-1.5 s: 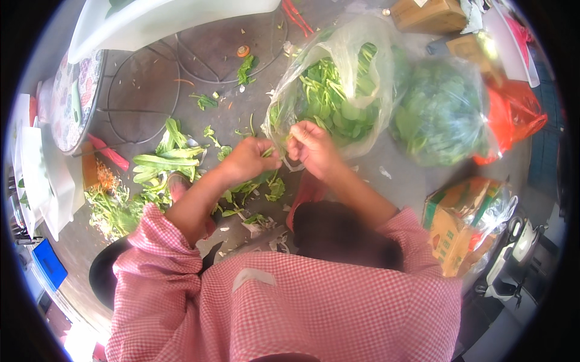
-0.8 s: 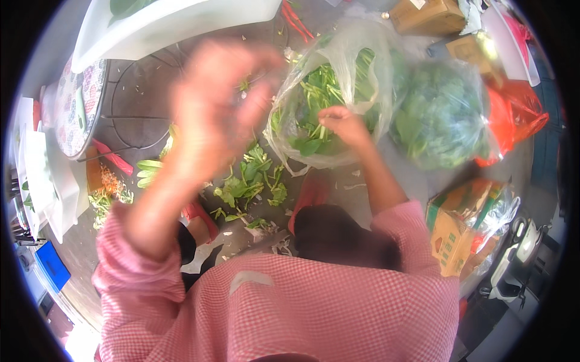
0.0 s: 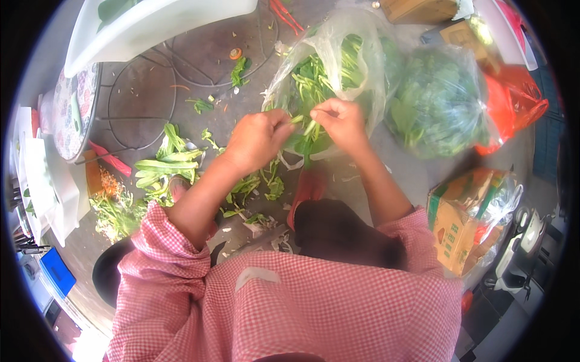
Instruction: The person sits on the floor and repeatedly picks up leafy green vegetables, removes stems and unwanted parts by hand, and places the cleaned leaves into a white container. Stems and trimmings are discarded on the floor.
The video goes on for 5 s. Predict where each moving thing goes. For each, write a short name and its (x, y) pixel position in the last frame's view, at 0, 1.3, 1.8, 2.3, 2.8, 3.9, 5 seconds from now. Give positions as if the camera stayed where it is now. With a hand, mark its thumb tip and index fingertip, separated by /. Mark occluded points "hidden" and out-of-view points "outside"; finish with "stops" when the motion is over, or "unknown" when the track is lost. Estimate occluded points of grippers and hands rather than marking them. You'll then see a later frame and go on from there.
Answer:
leafy green vegetable sprig: (309, 136) (301, 164) (282, 156) (285, 153) (238, 163) hidden hidden
leafy green vegetable sprig: hidden hidden hidden hidden hidden (308, 137) (302, 160)
left hand: (292, 132)/(286, 125) (300, 146)/(307, 144) (277, 153)/(281, 149) (294, 149)/(288, 140) (248, 158)/(255, 150) (309, 119)/(305, 114) (307, 134)/(309, 137)
right hand: (309, 113)/(311, 113) (305, 120)/(301, 130) (298, 127)/(304, 130) (294, 125)/(307, 131) (294, 140)/(296, 145) (313, 101)/(307, 101) (314, 111)/(310, 116)

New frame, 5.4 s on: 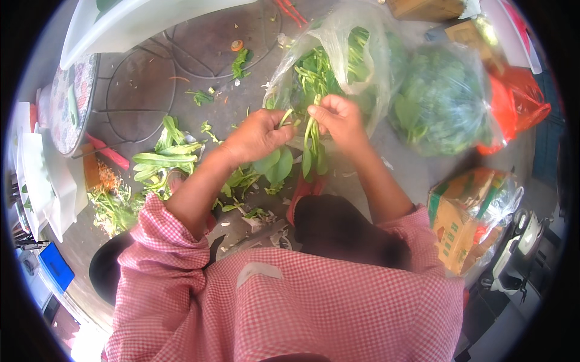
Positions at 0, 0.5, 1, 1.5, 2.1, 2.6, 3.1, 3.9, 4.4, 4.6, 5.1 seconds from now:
leafy green vegetable sprig: (297, 149) (293, 149) (297, 156) (289, 148) (285, 140) hidden hidden hidden hidden hidden hidden
leafy green vegetable sprig: hidden hidden hidden hidden hidden hidden (327, 108) (304, 144) (298, 146) (301, 148) (297, 153)
left hand: (294, 132)/(290, 134) (284, 148)/(281, 141) (305, 136)/(306, 140) (293, 141)/(292, 139) (283, 148)/(280, 142) unknown
right hand: (308, 110)/(312, 114) (298, 131)/(303, 131) (315, 111)/(305, 112) (306, 119)/(313, 125) (301, 132)/(309, 134) (333, 71)/(333, 62) (329, 81)/(329, 76) (313, 102)/(305, 97) (312, 102)/(305, 98) (307, 110)/(304, 107) (303, 111)/(305, 113)

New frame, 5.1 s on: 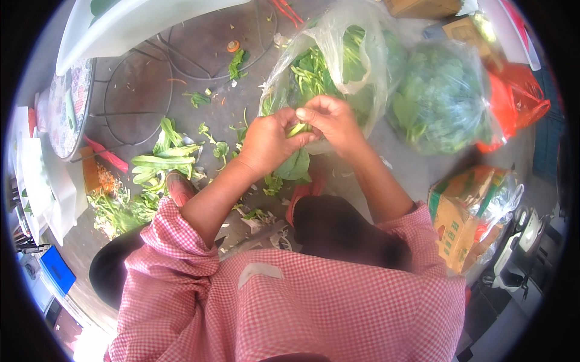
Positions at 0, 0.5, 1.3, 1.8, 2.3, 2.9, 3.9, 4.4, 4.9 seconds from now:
leafy green vegetable sprig: (295, 154) (283, 160) (290, 156) (290, 160) (291, 147) (243, 126) (220, 138) hidden hidden
left hand: (308, 133)/(298, 123) (289, 132)/(286, 135) (310, 140)/(300, 131) (303, 146)/(306, 143) (303, 137)/(296, 127) (265, 97)/(268, 94) (248, 120)/(247, 131) unknown
right hand: (300, 112)/(302, 113) (303, 123)/(302, 129) (297, 114)/(301, 120) (308, 120)/(309, 131) (300, 113)/(310, 121) (306, 115)/(309, 108) (273, 108)/(271, 103) (324, 79)/(325, 71) (324, 92)/(319, 84)

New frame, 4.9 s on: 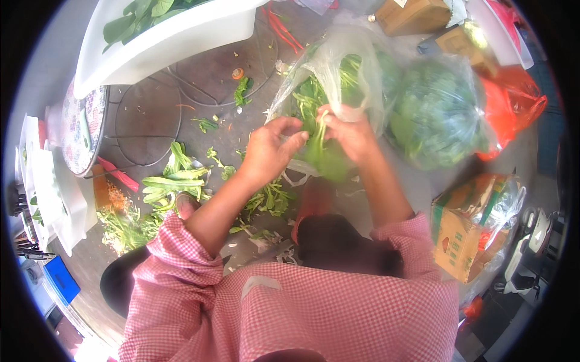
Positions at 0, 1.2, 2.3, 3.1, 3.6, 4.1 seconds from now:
leafy green vegetable sprig: (324, 149) (279, 177) hidden hidden hidden hidden
bunch of leafy green sprigs: hidden hidden hidden (316, 161) (305, 167) (303, 170)
left hand: (302, 136)/(298, 127) (290, 158)/(290, 161) outside (323, 135)/(322, 134) (308, 145)/(304, 144) (294, 162)/(294, 155)
right hand: (325, 118)/(321, 110) (309, 140)/(307, 140) (355, 64)/(350, 59) (326, 127)/(318, 121) (322, 130)/(319, 134) (309, 153)/(309, 152)

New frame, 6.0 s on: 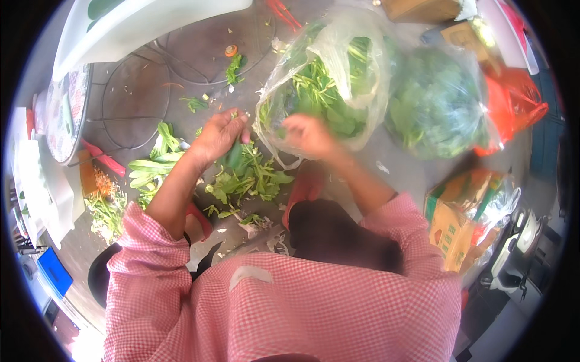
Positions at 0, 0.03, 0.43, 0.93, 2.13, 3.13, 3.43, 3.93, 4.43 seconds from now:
bunch of leafy green sprigs: (236, 152) (235, 152) (237, 150) (277, 148) (269, 144) (235, 147) (248, 149) (293, 139) (291, 147)
left hand: (246, 119)/(244, 129) (245, 118)/(244, 130) (264, 123)/(263, 125) (300, 124)/(295, 120) (294, 135)/(291, 133) (253, 128)/(255, 124) (267, 132)/(268, 131) (297, 127)/(293, 123) (308, 137)/(304, 129)
right hand: (293, 139)/(288, 131) (304, 121)/(299, 113) (324, 77)/(324, 78) (305, 113)/(296, 110) (294, 119)/(298, 126) (321, 103)/(322, 94) (321, 102)/(324, 97) (308, 116)/(306, 113) (305, 113)/(306, 115)

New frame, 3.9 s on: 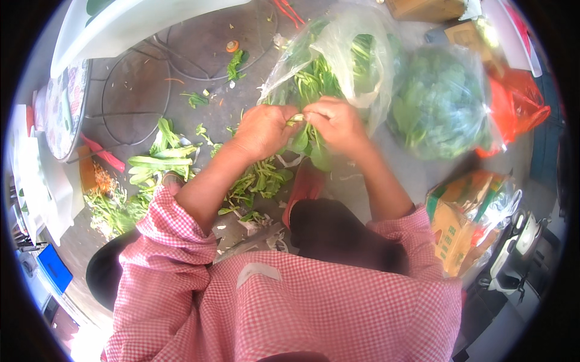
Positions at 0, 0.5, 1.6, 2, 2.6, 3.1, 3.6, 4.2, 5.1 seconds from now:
bunch of leafy green sprigs: (295, 136) (293, 144) (271, 153) (282, 154) (248, 137) hidden hidden hidden hidden
leafy green vegetable sprig: hidden hidden hidden hidden hidden hidden (318, 136) (305, 140) (303, 155)
left hand: (299, 123)/(295, 120) (310, 134)/(306, 126) (296, 140)/(295, 138) (303, 135)/(297, 129) (273, 127)/(277, 117) outside (307, 111)/(304, 103) (298, 126)/(289, 126) (309, 138)/(314, 139)
right hand: (310, 113)/(308, 110) (308, 110)/(308, 112) (304, 129)/(300, 131) (305, 123)/(303, 121) (310, 128)/(304, 112) (347, 94)/(347, 88) (323, 101)/(316, 98) (318, 107)/(321, 113) (317, 122)/(310, 126)

